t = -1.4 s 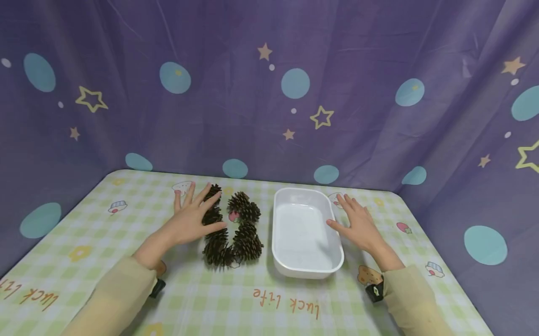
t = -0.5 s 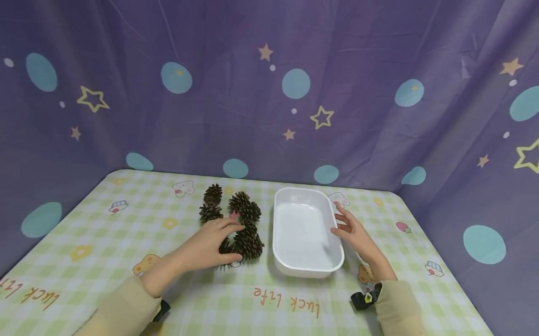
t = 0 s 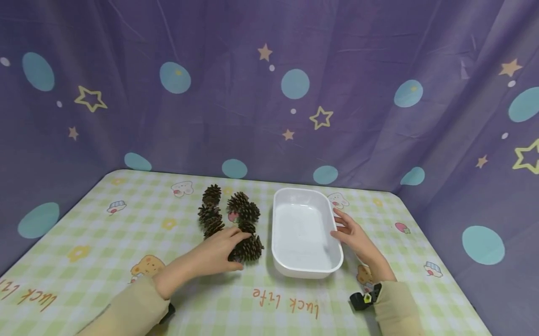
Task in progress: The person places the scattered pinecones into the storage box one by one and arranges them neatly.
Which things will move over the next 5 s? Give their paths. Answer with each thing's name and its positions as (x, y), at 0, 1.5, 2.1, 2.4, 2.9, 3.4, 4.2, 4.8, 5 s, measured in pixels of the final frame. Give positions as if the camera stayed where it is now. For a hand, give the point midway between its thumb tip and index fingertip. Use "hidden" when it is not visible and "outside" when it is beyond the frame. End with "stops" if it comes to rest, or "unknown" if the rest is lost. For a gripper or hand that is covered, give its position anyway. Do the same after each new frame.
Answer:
brown pinecone: (248, 248) (255, 241) (262, 221) (271, 211) (285, 205) (295, 206) (301, 202) (302, 206) (301, 207)
left hand: (240, 251) (251, 240) (258, 218) (267, 206) (281, 202) (292, 202) (300, 200) (300, 204) (299, 204)

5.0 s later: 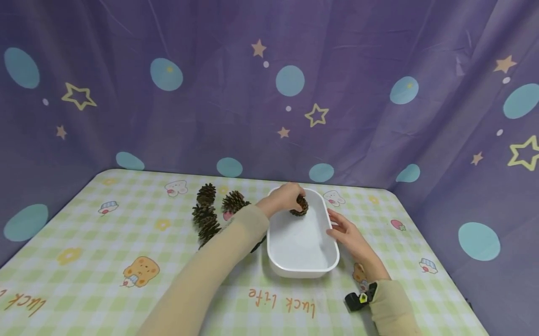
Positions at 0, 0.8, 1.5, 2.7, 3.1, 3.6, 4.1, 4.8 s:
left hand: (295, 203) (298, 202) (297, 202) (265, 215) (251, 230) (237, 245) (225, 255) (222, 255)

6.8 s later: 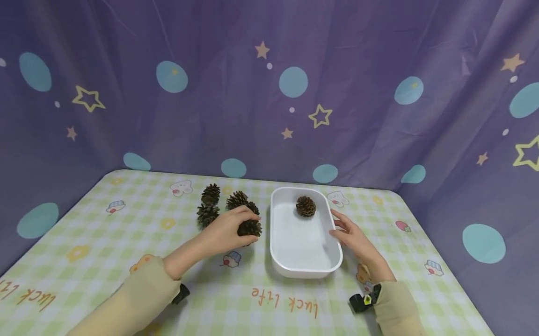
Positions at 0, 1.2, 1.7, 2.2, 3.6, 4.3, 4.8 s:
brown pinecone: (248, 229) (268, 212) (281, 210) (286, 205) stops
left hand: (251, 229) (269, 209) (281, 207) (283, 203) (281, 199) (280, 199) (276, 199)

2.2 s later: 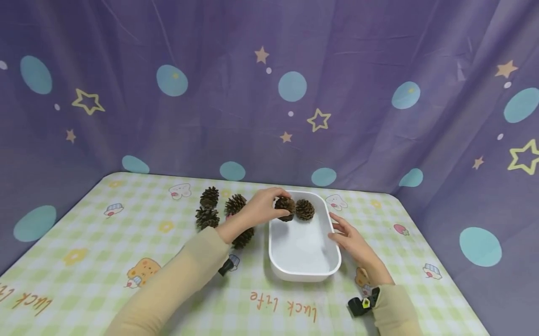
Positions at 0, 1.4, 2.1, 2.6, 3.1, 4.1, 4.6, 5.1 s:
left hand: (282, 205) (280, 202) (279, 201) (275, 202) (270, 201) (244, 211) (240, 228) (239, 238)

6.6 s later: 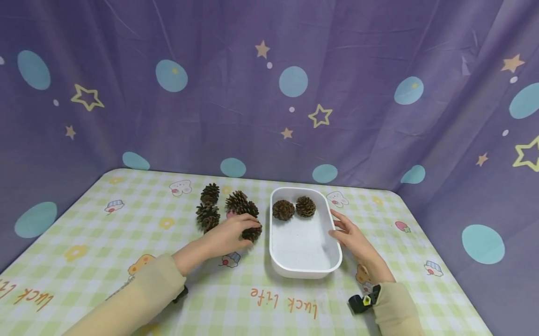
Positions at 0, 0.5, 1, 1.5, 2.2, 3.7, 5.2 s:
brown pinecone: (250, 231) (252, 235) (252, 241) (252, 238) (256, 215) (286, 224) (287, 223)
left hand: (248, 235) (250, 228) (252, 234) (251, 237) (258, 213) (282, 225) (273, 219)

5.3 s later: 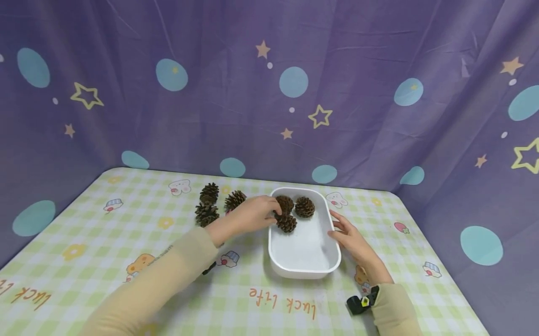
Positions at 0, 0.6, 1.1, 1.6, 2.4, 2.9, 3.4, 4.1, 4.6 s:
brown pinecone: (215, 236) (215, 236) (215, 236) (219, 234) (220, 228) (230, 224) (241, 219) (264, 209) (283, 209)
left hand: (269, 218) (240, 215) (225, 231) (221, 240) (224, 233) (232, 227) (244, 217) (266, 208) (284, 209)

